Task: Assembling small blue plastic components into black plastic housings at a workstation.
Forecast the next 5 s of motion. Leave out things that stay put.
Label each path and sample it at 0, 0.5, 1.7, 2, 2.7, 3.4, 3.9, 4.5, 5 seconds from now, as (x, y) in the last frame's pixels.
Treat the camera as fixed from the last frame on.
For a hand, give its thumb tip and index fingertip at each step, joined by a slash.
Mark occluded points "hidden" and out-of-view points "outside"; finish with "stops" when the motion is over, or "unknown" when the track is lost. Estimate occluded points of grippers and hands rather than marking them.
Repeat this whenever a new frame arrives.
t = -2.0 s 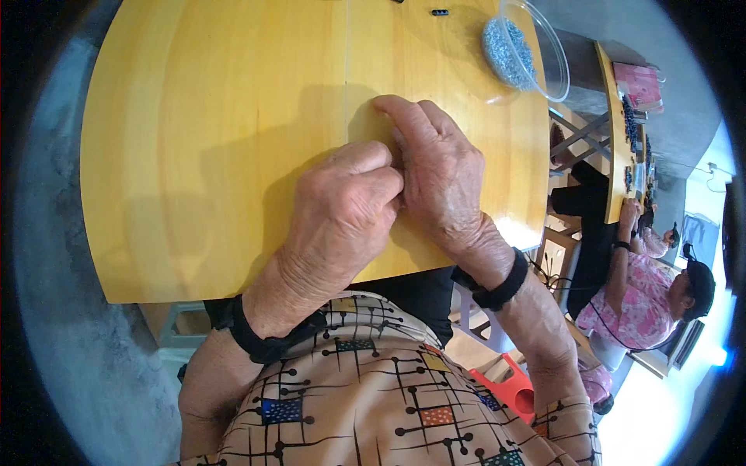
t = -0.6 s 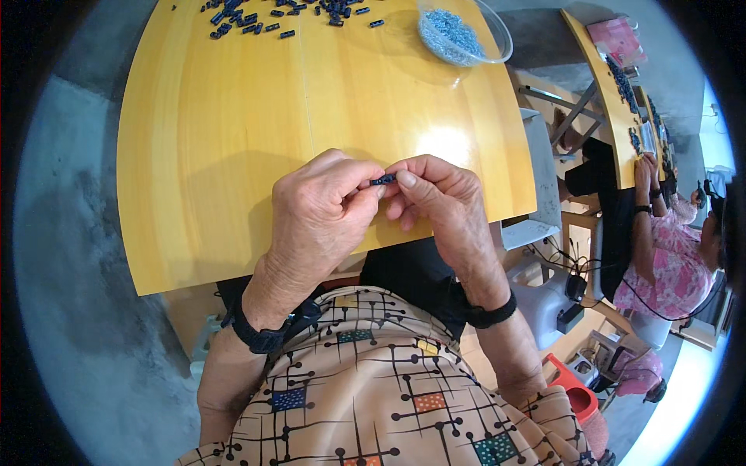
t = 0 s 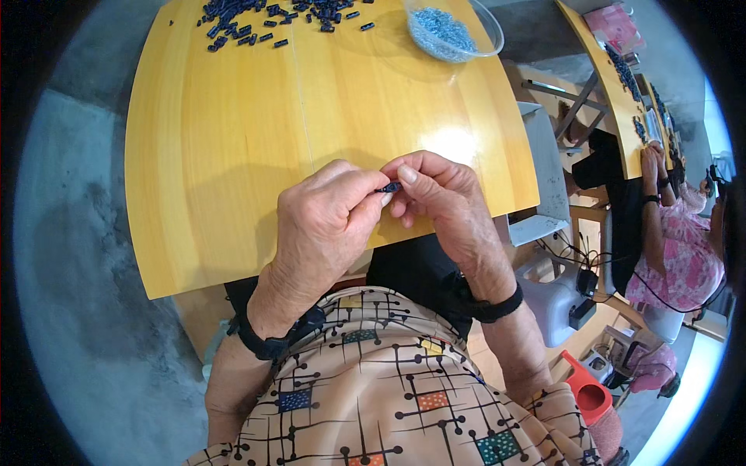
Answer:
black plastic housing: (388, 188) (374, 201) hidden hidden hidden hidden hidden hidden hidden
left hand: (378, 193)/(379, 182) (370, 204)/(376, 190) (314, 43)/(318, 26) (279, 39)/(283, 24) (302, 23)/(301, 17) (309, 33)/(311, 26) (359, 34)/(369, 28) (349, 76)/(350, 71) (334, 99)/(335, 93)
right hand: (402, 169)/(386, 177) (385, 185)/(380, 196) (537, 193)/(540, 169) (443, 187)/(441, 162) (431, 159)/(431, 149) (430, 162)/(428, 150) (429, 162)/(426, 152) (430, 162)/(428, 153) (506, 107)/(508, 96)

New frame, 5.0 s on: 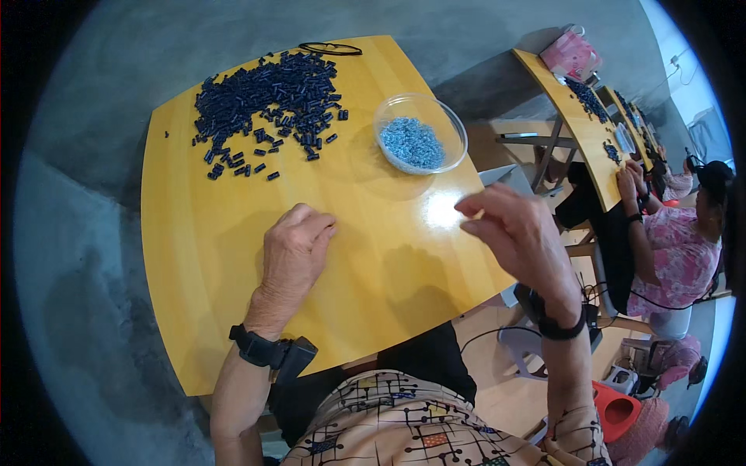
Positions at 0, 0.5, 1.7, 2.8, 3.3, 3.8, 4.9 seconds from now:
black plastic housing: hidden hidden (326, 223) (344, 230) (354, 237) (358, 243) (369, 260)
small light blue component: hidden hidden (407, 153) (357, 230) (363, 237) hidden hidden
left hand: (329, 228)/(329, 223) (331, 236)/(331, 228) (315, 220)/(323, 215) (339, 234)/(343, 220) (351, 244)/(351, 231) (352, 251)/(351, 237) (366, 265)/(363, 253)
right hand: (472, 224)/(473, 213) (412, 138)/(412, 130) (417, 151)/(410, 153) (365, 230)/(359, 225) (369, 239)/(365, 234) (372, 244)/(369, 240) (381, 257)/(372, 257)

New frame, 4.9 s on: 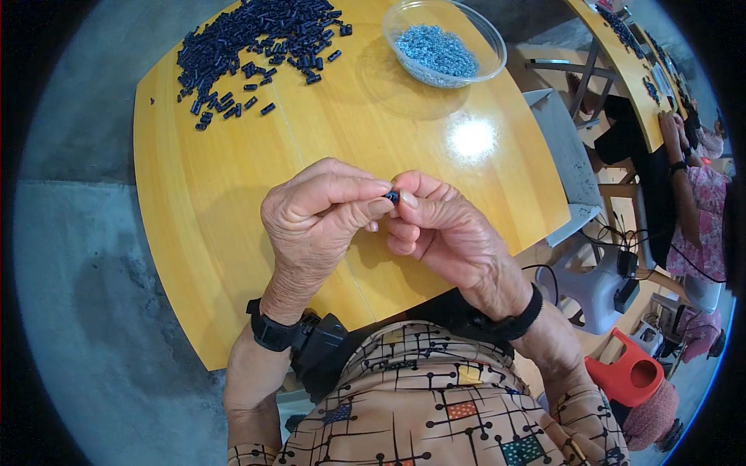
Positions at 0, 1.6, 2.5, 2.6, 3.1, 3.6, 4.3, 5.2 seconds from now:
black plastic housing: (390, 196) (400, 204) (371, 166) (383, 170) (398, 180) (403, 185) (409, 191) (407, 191)
small light blue component: hidden hidden (375, 165) (387, 170) (402, 181) (407, 186) (412, 191) (411, 191)
left hand: (388, 202)/(382, 186) (396, 210)/(394, 190) (366, 175)/(365, 154) (377, 180)/(376, 157) (390, 185)/(394, 174) (394, 190)/(399, 177) (401, 196)/(405, 183) (397, 195)/(408, 182)
right hand: (407, 190)/(395, 190) (421, 194)/(406, 192) (384, 204)/(363, 197) (379, 202)/(355, 194) (401, 193)/(378, 198) (402, 195)/(385, 198) (407, 195)/(394, 189) (412, 195)/(392, 190)

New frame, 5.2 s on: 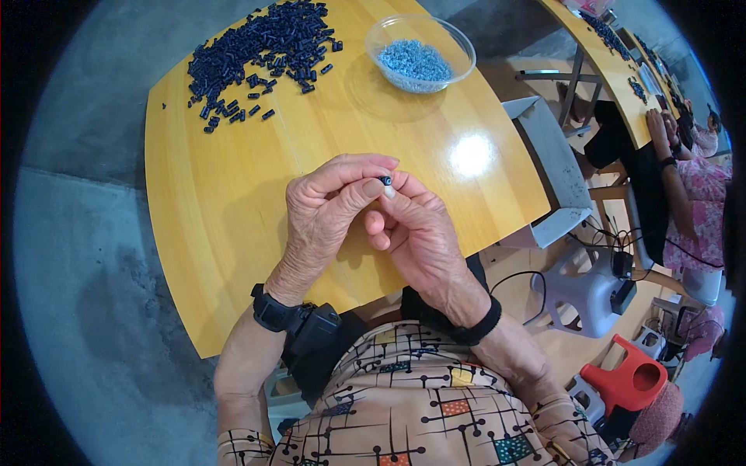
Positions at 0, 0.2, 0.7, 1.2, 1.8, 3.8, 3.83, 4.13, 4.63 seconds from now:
black plastic housing: (385, 181) (388, 183) (382, 182) (382, 182) (376, 183) (388, 203) (388, 203) stops
small dark plastic plug: hidden hidden (389, 174) (393, 175) (407, 186) (402, 206) (402, 206) (402, 207) (398, 211)
left hand: (376, 183)/(385, 172) (379, 186)/(388, 175) (377, 183)/(384, 173) (376, 185)/(382, 173) (369, 187)/(370, 174) (386, 210)/(379, 195) stops
right hand: (389, 183)/(372, 180) (394, 184)/(378, 180) (392, 185)/(381, 179) (398, 181)/(389, 176) (414, 190)/(403, 177) (409, 208)/(405, 197) (408, 208)/(404, 198) (407, 207)/(404, 199) (402, 213)/(404, 207)

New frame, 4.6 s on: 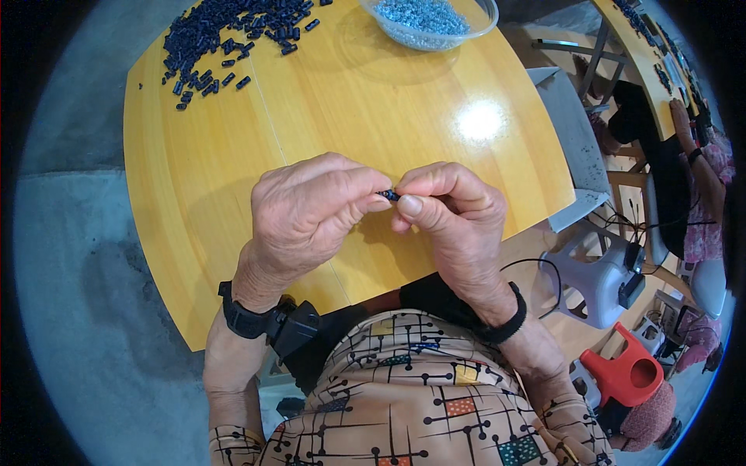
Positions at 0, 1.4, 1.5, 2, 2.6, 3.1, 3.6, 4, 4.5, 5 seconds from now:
black plastic housing: (387, 195) (427, 276) (431, 287) (414, 309) hidden hidden (381, 274) (384, 274) (389, 280) (394, 304)
left hand: (386, 201)/(375, 184) (420, 286)/(421, 264) (422, 299)/(423, 277) (416, 320)/(411, 289) (387, 324)/(383, 302) (382, 297)/(387, 268) (372, 272)/(386, 246) (372, 276)/(369, 203) (374, 277)/(385, 280) (384, 297)/(400, 289)
right hand: (402, 200)/(404, 192) (422, 288)/(417, 240) (427, 301)/(421, 249) (415, 331)/(389, 270) (384, 329)/(358, 296) (380, 317)/(366, 280) (378, 305)/(358, 258) (378, 311)/(357, 258) (384, 315)/(364, 261) (388, 335)/(364, 276)

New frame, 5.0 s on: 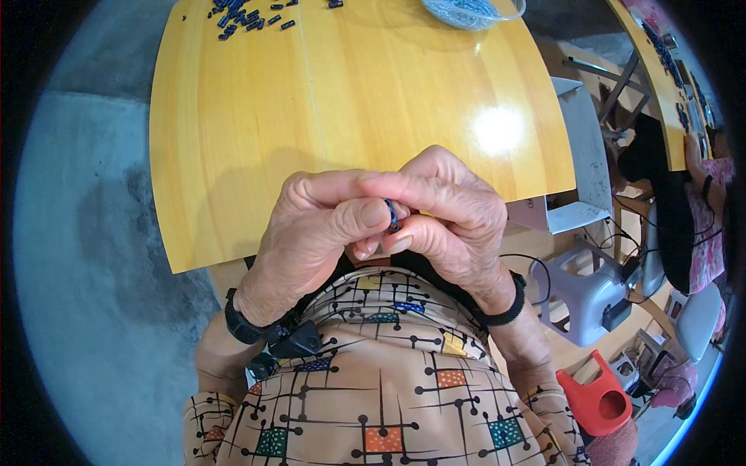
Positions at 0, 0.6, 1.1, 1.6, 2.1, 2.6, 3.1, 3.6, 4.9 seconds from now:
black plastic housing: (392, 216) (405, 222) (393, 228) (390, 233) (381, 202) (376, 159) (373, 135) hidden hidden
left hand: (385, 202)/(400, 207) (389, 218)/(406, 215) (381, 224)/(395, 219) (379, 233)/(392, 229) (374, 207)/(384, 200) (374, 174)/(372, 164) (370, 152)/(364, 137) (370, 148)/(360, 134) (360, 149)/(354, 146)
right hand: (380, 249)/(369, 181) (386, 269)/(376, 186) (377, 272)/(369, 190) (364, 273)/(362, 193) (349, 241)/(358, 174) (382, 172)/(361, 137) (388, 144)/(384, 129) (375, 134)/(376, 124) (362, 99)/(352, 77)

